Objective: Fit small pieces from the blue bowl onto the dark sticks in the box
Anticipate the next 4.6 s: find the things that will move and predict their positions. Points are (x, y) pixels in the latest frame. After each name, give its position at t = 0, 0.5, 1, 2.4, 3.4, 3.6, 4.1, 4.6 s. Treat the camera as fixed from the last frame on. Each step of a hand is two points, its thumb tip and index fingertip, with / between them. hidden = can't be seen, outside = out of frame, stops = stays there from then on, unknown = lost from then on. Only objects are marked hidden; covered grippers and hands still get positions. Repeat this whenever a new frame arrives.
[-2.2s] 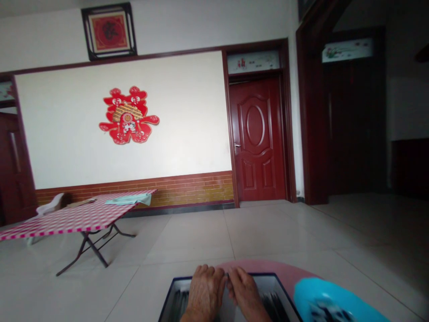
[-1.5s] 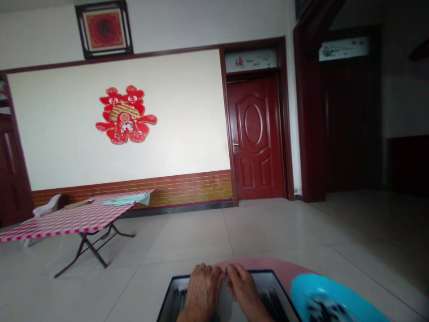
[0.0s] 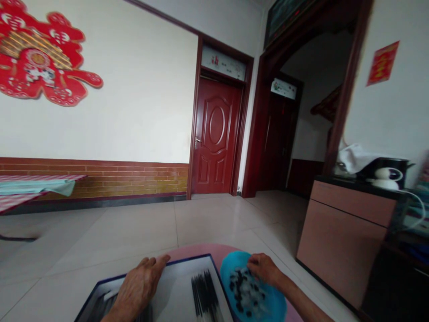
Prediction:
translucent pen barrel with dark grip: (113, 292) (116, 292) (120, 291) hidden (150, 277) (156, 256) (173, 257) (173, 259)
left hand: (155, 268)/(167, 258) (163, 265)/(168, 257) (165, 268)/(168, 267) (164, 266)/(165, 264) (144, 243)/(144, 244) (150, 245)/(147, 249) (169, 267)/(175, 259) (165, 269)/(172, 254)
right hand: (251, 267)/(251, 273) (210, 244)/(206, 244) (171, 262)/(169, 264) (207, 283)/(199, 285) (162, 266)/(149, 284) (171, 257)/(169, 261) (179, 248)/(174, 252) (178, 249)/(173, 252)

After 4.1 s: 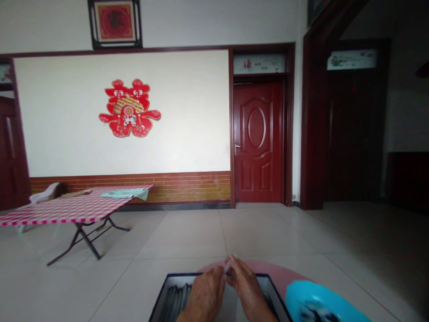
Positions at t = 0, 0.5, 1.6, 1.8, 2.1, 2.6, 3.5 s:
left hand: (223, 278)/(227, 270) (220, 280)/(224, 265) (226, 271)/(229, 275) (226, 268)/(231, 283) (227, 273)/(229, 272) (226, 265)/(230, 278) (228, 265)/(229, 281)

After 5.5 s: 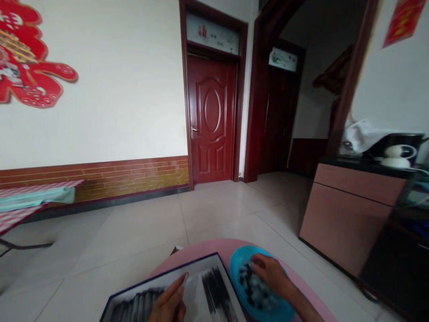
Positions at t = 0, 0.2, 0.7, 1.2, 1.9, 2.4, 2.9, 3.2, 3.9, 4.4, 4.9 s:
translucent pen barrel with dark grip: hidden (187, 283) (179, 287) outside hidden hidden hidden hidden hidden hidden hidden
translucent pen barrel with dark grip: hidden hidden hidden hidden hidden hidden hidden hidden (163, 270) (170, 264) (162, 258)
right hand: (254, 266)/(249, 264) (262, 272)/(257, 267) (186, 281)/(180, 286) (180, 299)/(176, 306) (171, 315)/(163, 308) (171, 317)/(166, 297) (172, 307)/(167, 289) (178, 292)/(175, 265) (185, 261)/(181, 267) (191, 253)/(189, 259) (176, 268)/(172, 286)

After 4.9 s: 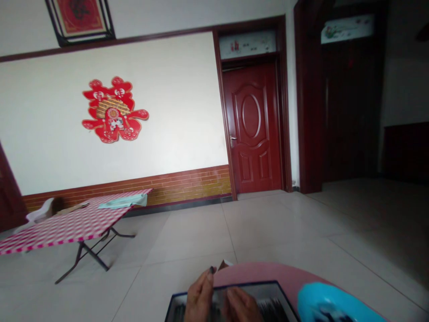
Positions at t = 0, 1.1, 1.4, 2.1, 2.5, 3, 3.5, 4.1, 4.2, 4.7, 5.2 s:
translucent pen barrel with dark grip: (212, 271) outside (189, 318) (187, 316) (188, 313) (188, 316) (188, 318) (188, 318) (187, 320) (188, 317) (185, 321)
left hand: (210, 276)/(215, 270) (225, 303)/(231, 298) (224, 300)/(231, 291) (222, 299)/(228, 294) (222, 299)/(227, 296) (225, 301)/(230, 293) (224, 302)/(230, 297) (224, 300)/(230, 296) (224, 300)/(228, 300) (223, 302)/(227, 301) (217, 304)/(230, 286)
right hand: (227, 287)/(223, 305) (233, 286)/(233, 299) (232, 287)/(233, 300) (233, 284)/(232, 303) (234, 284)/(229, 293) (233, 284)/(229, 300) (232, 287)/(231, 304) (232, 288)/(232, 304) (231, 289)/(231, 301) (233, 293)/(231, 297) (240, 291)/(235, 285)

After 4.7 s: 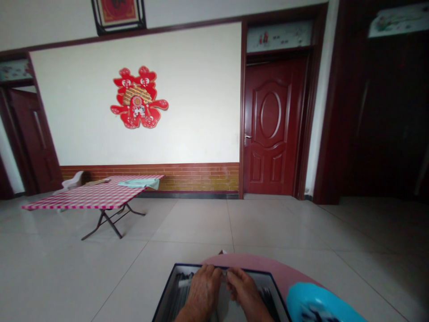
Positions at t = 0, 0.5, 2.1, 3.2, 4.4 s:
left hand: (217, 278)/(221, 279) (212, 279)/(225, 268) (222, 277)/(224, 278) (218, 286)/(227, 272) (211, 257)/(215, 249)
right hand: (227, 273)/(225, 276) (234, 272)/(230, 267) (242, 264)/(240, 267) (263, 316)/(251, 303) (227, 277)/(223, 279)

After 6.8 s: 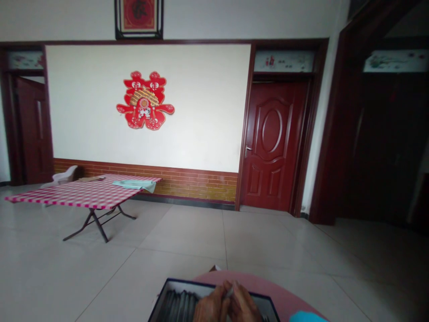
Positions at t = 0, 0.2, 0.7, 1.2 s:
left hand: (231, 304)/(231, 289) (234, 295)/(235, 308) (232, 293)/(231, 283) (238, 300)/(235, 300)
right hand: (236, 287)/(231, 283) (237, 284)/(229, 282) (236, 275)/(229, 275) (243, 279)/(236, 278)

